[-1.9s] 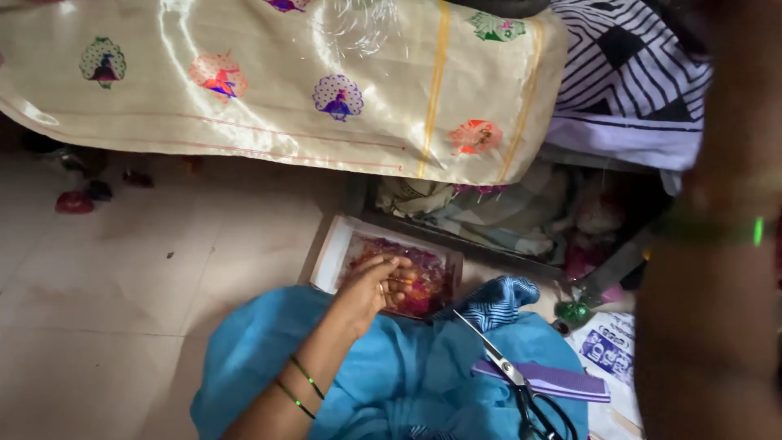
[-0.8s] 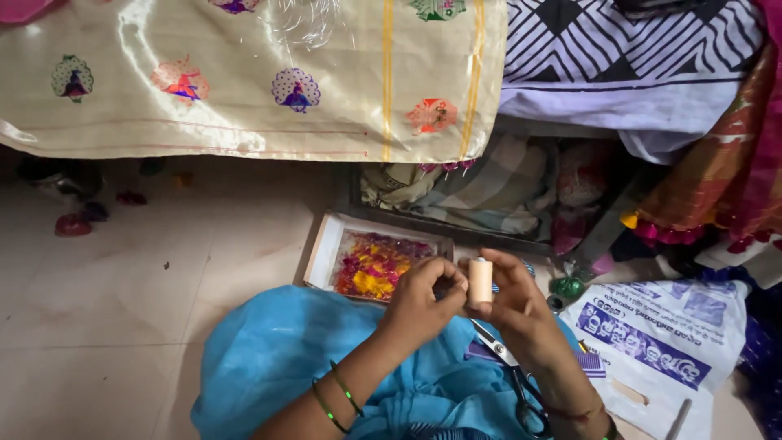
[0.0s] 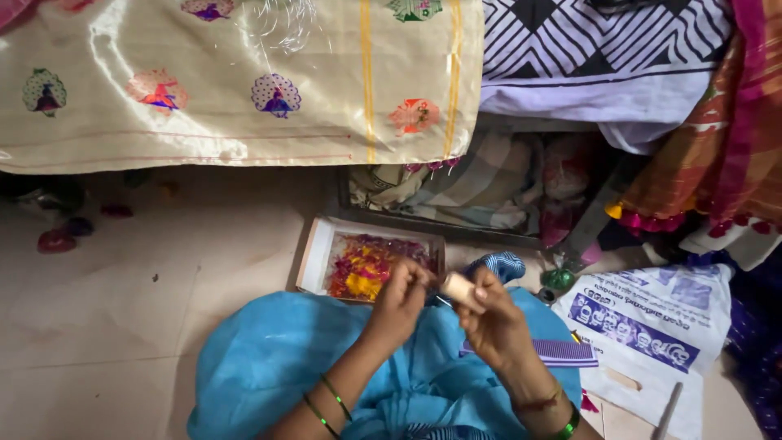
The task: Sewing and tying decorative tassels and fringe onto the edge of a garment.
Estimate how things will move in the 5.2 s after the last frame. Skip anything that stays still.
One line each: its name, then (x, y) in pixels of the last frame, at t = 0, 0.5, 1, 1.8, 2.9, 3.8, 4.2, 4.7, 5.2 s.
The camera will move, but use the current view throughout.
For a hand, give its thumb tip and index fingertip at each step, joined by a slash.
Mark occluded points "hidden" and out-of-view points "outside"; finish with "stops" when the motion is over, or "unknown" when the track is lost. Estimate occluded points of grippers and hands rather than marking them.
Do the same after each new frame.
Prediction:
cream thread spool: (462, 291) (519, 238) (525, 247) (116, 311) (518, 242) (526, 238) (529, 237) hidden hidden
length of cream thread: hidden hidden (410, 272) (386, 272) (318, 282) (341, 294) (334, 283) (357, 269) (345, 296)
left hand: (422, 277)/(421, 278) (368, 320)/(377, 316) (261, 297)/(269, 301) (132, 273)/(139, 278) (104, 330)/(107, 334) (110, 362)/(111, 363) (98, 344)/(100, 346) outside/(25, 309) (107, 373)/(110, 374)
right hand: (480, 287)/(481, 286) (516, 238)/(509, 232) (517, 246)/(515, 244) (108, 327)/(129, 299) (510, 245)/(508, 241) (440, 195)/(433, 187) (499, 226)/(503, 222) outside (535, 235)/(533, 233)

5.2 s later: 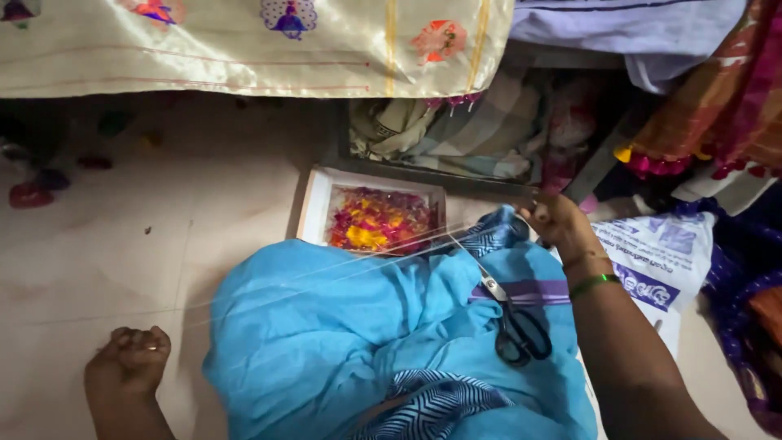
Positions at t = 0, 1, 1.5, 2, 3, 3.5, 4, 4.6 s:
black-handled scissors: (499, 293) (499, 293) (499, 293) (499, 293) (541, 325) (522, 339) (514, 346) (498, 328)
length of cream thread: (354, 260) (356, 222) (332, 246) (322, 269) (440, 233) (451, 240) (433, 241) (498, 266)
left hand: (114, 334)/(117, 335) outside/(16, 215) (66, 238)/(67, 266) (51, 302)/(62, 309) (429, 221)/(443, 216) (440, 262)/(456, 224) (431, 256)/(444, 211) (510, 263)/(523, 226)
right hand: (541, 202)/(540, 201) (26, 248)/(50, 254) (345, 38)/(341, 26) (624, 150)/(621, 126) (544, 377)/(556, 350) (526, 394)/(533, 377) (528, 400)/(528, 381) (495, 285)/(485, 279)

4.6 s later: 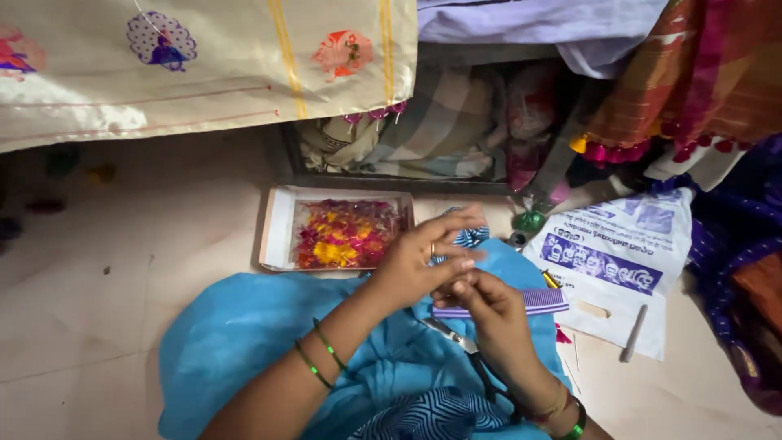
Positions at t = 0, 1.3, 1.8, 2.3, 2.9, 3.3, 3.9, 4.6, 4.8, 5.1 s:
length of cream thread: (458, 269) (483, 256) (487, 266) (444, 267) (497, 362) (467, 324) (441, 265) (456, 243) stops
sewing needle: hidden hidden (545, 252) (541, 236) hidden hidden (519, 257) (463, 232) stops
left hand: (467, 266)/(478, 224) (482, 255)/(479, 255) (485, 261)/(483, 263) outside/(712, 219) (181, 257)/(135, 234) (310, 256)/(279, 222) (461, 263)/(461, 255) (451, 226)/(449, 225) (451, 218)/(450, 220) (448, 220)/(449, 220)

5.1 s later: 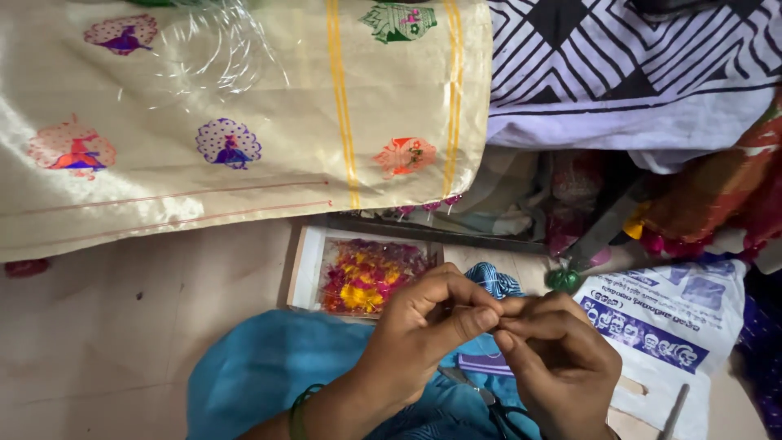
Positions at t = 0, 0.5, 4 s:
length of cream thread: (491, 342) (498, 335) (379, 334)
left hand: (491, 318)/(491, 315) (489, 323)/(485, 322) (184, 367)/(187, 366)

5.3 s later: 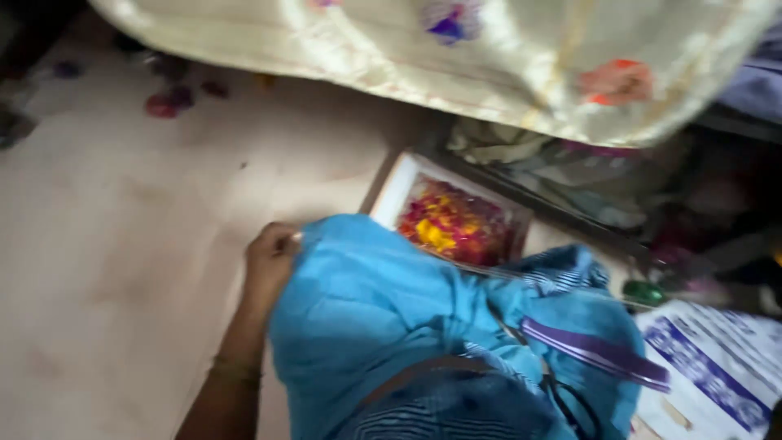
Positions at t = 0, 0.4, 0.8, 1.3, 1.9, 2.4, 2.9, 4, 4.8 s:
length of cream thread: (513, 276) (554, 273) (549, 314) (565, 306) (585, 295) (590, 304) (538, 316) (507, 315) (502, 297)
left hand: (305, 237)/(301, 239) (304, 225)/(310, 229) (434, 300)/(427, 295) (432, 354)/(430, 354) (420, 342)/(429, 344) (428, 353)/(427, 348) (417, 362)/(420, 361) (480, 291)/(495, 272) (485, 276)/(501, 259)

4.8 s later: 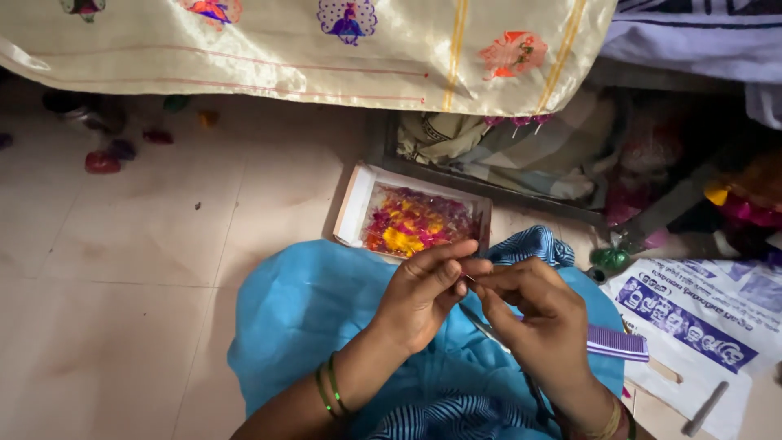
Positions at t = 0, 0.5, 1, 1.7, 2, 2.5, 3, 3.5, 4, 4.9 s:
length of cream thread: (470, 281) (476, 172) (488, 171) (493, 159) (472, 180) (475, 147) (486, 154) (521, 186) (550, 206) (470, 151)
sewing needle: (470, 279) (478, 168) (475, 164) (481, 144) hidden hidden hidden hidden hidden hidden
cream peacock-print saree: (318, 49) (318, 49) (300, 9) (300, 6) (298, 1) outside (299, 1) (301, 9) stops
left hand: (451, 263)/(466, 244) (458, 137)/(462, 136) (467, 147)/(477, 138) (468, 141)/(481, 136) (465, 131)/(469, 147) (467, 132)/(476, 146) (455, 158)/(466, 160) (469, 161)/(472, 168) (465, 148)/(472, 155) (448, 179)/(443, 179)
right hand: (484, 294)/(483, 282) (496, 165)/(492, 155) (482, 170)/(480, 157) (482, 155)/(496, 131) (521, 148)/(537, 140) (507, 103)/(512, 92) (513, 169)/(507, 169) (624, 290)/(623, 286) (725, 346)/(727, 338) (512, 203)/(506, 190)

